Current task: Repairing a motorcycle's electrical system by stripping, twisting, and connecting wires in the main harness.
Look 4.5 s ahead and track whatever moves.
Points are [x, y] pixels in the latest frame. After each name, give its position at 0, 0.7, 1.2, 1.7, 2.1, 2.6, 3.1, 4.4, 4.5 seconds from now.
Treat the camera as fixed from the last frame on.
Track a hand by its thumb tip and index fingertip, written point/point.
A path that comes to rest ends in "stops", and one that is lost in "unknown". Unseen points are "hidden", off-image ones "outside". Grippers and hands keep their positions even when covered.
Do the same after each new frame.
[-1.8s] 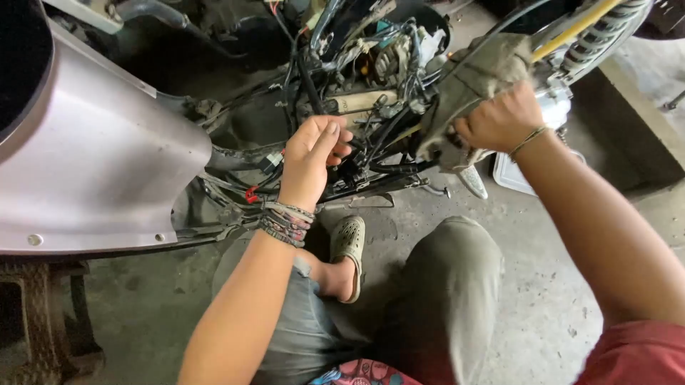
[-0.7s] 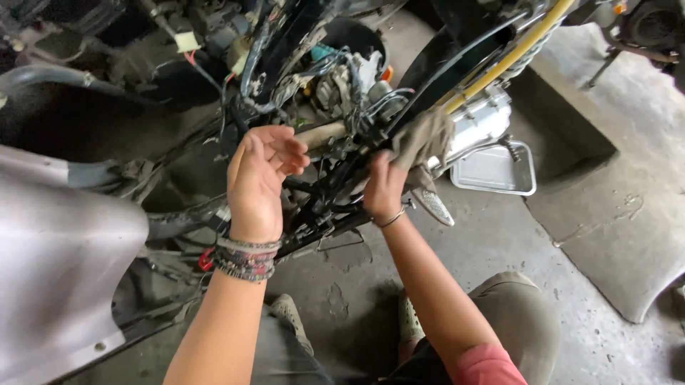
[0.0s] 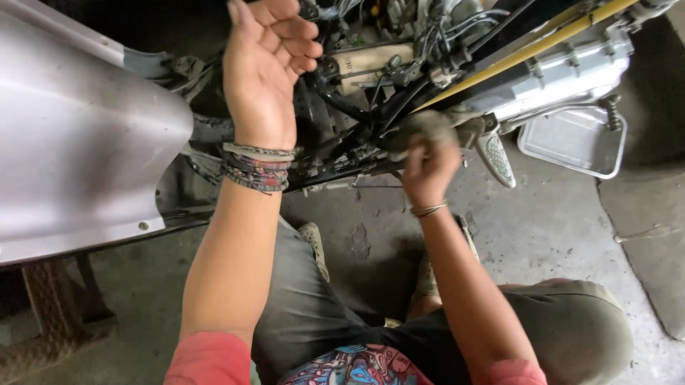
dirty grey-brown rag: [426, 130] [393, 165] [319, 144] [374, 181] [371, 181] [384, 178] [372, 173] [362, 187] [362, 187]
old off-white toothbrush: [468, 236] [468, 236] [468, 236] [468, 236] [461, 232] [464, 221] [444, 205] hidden hidden
left hand: [235, 14]/[296, 11] [221, 72]/[249, 74] [304, 113]/[294, 77] [347, 169]/[342, 176] [408, 216]/[396, 218] [412, 207]/[403, 184] [400, 203]/[401, 183] [278, 10]/[283, 15] outside
right hand: [428, 137]/[413, 121] [379, 131]/[390, 145] [326, 124]/[306, 122] [428, 179]/[412, 186] [463, 249]/[471, 251] [469, 238]/[470, 242] [447, 220]/[451, 218] outside outside

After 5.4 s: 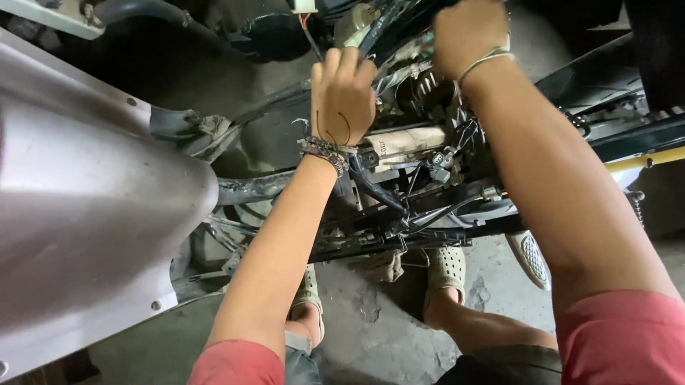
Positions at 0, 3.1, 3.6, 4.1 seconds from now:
grey sheathed cable with plastic connector: [398, 75] hidden hidden [355, 188]
left hand: [363, 78]/[367, 74] [378, 80]/[377, 83] [407, 65]/[404, 67] [344, 173]/[341, 176]

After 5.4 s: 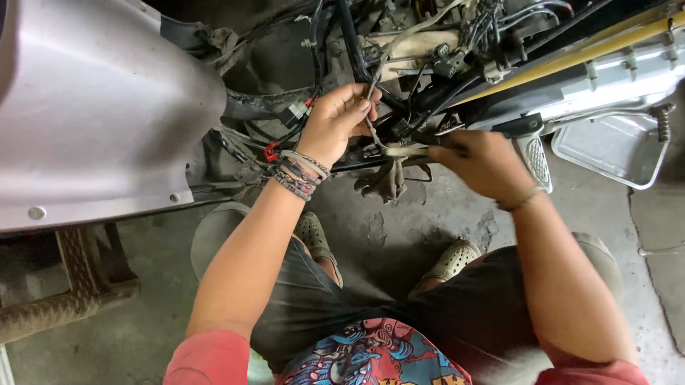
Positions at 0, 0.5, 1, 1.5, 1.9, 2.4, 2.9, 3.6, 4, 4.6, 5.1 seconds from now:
old off-white toothbrush: [424, 152] [457, 136] [451, 168] [444, 145] [443, 150] [459, 137] [433, 153] [451, 148] [455, 131] [443, 151] [445, 149]
grey sheathed cable with plastic connector: [377, 77] [385, 74] [389, 80] [383, 79] [402, 74] [400, 69] [384, 67] [388, 67] [407, 73] [397, 77] [388, 71]
left hand: [369, 102]/[377, 90] [384, 99]/[392, 91] [396, 118]/[398, 122] [405, 139]/[410, 139] [403, 136]/[409, 136] [400, 130]/[405, 133] [397, 133]/[403, 135] [397, 138]/[402, 140] [412, 150]/[417, 153] [418, 151]/[419, 151] [407, 143]/[408, 144]
right hand: [427, 154]/[448, 162] [428, 166]/[422, 165] [446, 159]/[441, 153] [457, 144]/[451, 168] [458, 143]/[457, 171] [473, 138]/[471, 170] [453, 146]/[447, 171] [462, 142]/[460, 172] [443, 153]/[433, 151] [419, 174]/[412, 175] [456, 149]/[429, 173]

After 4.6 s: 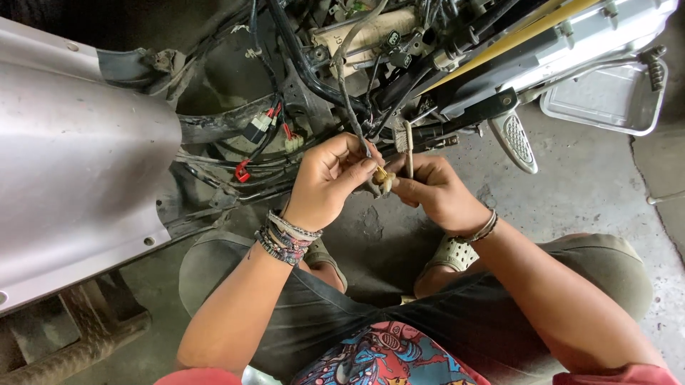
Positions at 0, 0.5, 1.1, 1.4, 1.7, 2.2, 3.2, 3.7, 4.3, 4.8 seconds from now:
old off-white toothbrush: [409, 152] [409, 150] [427, 152] [425, 152] [411, 159] [426, 144] [411, 151] [413, 169] [434, 154] [407, 169]
grey sheathed cable with plastic connector: [341, 83] [331, 79] [335, 81] [335, 85] [332, 82] [315, 74] [337, 77] [351, 86] [342, 85] [349, 83]
left hand: [378, 162]/[380, 160] [367, 152]/[369, 152] [369, 155]/[360, 166] [369, 153]/[359, 164] [367, 149]/[362, 160] [350, 143]/[353, 146] [372, 156]/[378, 156] [381, 165]/[383, 172] [374, 161]/[380, 168] [393, 186]/[390, 171]
right hand: [388, 181]/[381, 182] [420, 151]/[399, 177] [425, 147]/[460, 159] [420, 147]/[458, 152] [417, 148]/[450, 158] [430, 141]/[460, 151] [419, 145]/[441, 153] [421, 163]/[437, 162] [441, 150]/[469, 148] [424, 161]/[437, 160]

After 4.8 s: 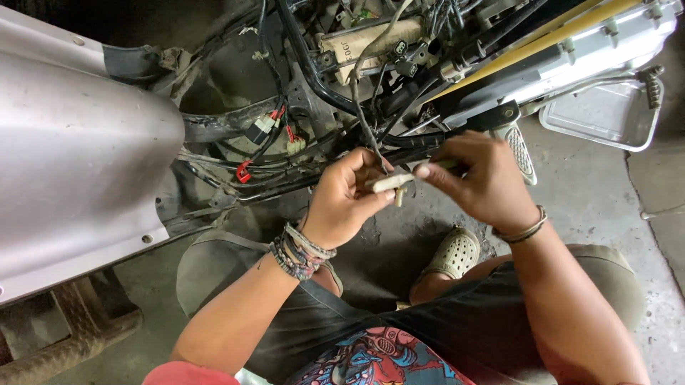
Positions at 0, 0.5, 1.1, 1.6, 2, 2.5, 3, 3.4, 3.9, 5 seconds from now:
old off-white toothbrush: [409, 176] [434, 148] [409, 171] [434, 161] [419, 161] [406, 176] [443, 142] [430, 166] [407, 182] [406, 165]
grey sheathed cable with plastic connector: [355, 90] [343, 87] [338, 84] [334, 84] [332, 84] [337, 80] [330, 76] [322, 77] [338, 81] [341, 69]
left hand: [395, 192]/[393, 178] [384, 180]/[386, 162] [376, 172]/[373, 159] [372, 169]/[369, 157] [373, 164]/[369, 156] [377, 167]/[373, 158] [371, 162]/[367, 156] [370, 160]/[366, 151] [375, 169]/[372, 160] [374, 158]/[379, 145]
right hand: [427, 169]/[439, 168] [443, 143]/[459, 149] [422, 155]/[429, 174] [435, 159]/[454, 159] [426, 157]/[445, 157] [412, 166]/[435, 160] [450, 144]/[475, 149] [436, 159]/[459, 160] [417, 167]/[440, 161] [414, 153]/[428, 173]

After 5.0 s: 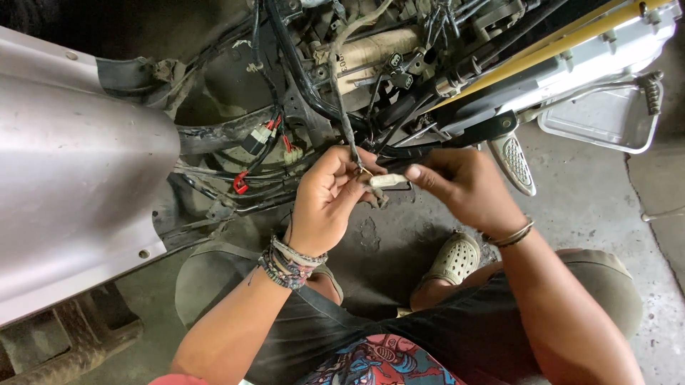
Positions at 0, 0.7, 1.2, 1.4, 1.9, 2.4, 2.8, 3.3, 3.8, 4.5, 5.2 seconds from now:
old off-white toothbrush: [402, 179] [421, 155] [417, 166] [418, 153] [412, 178] [418, 160] [407, 176] [416, 173] [430, 152] [420, 166] [414, 177]
grey sheathed cable with plastic connector: [335, 86] [331, 78] [326, 89] [325, 88] [338, 91] [323, 90] [330, 90] [335, 91] [327, 90] [321, 90] [321, 93]
left hand: [370, 175]/[374, 161] [373, 173]/[374, 160] [376, 179]/[367, 164] [375, 185]/[365, 166] [387, 193]/[370, 177] [374, 185]/[365, 169] [385, 191]/[372, 172] [385, 185]/[371, 171] [374, 182]/[366, 167] [369, 180]/[360, 161] [367, 186]/[361, 162]
right hand: [410, 168]/[425, 186] [432, 147]/[450, 166] [424, 157]/[434, 177] [426, 147]/[453, 161] [424, 170]/[457, 172] [428, 159]/[460, 161] [411, 175]/[441, 173] [425, 165]/[454, 165] [434, 149]/[459, 148] [424, 163]/[442, 167] [413, 171]/[428, 169]

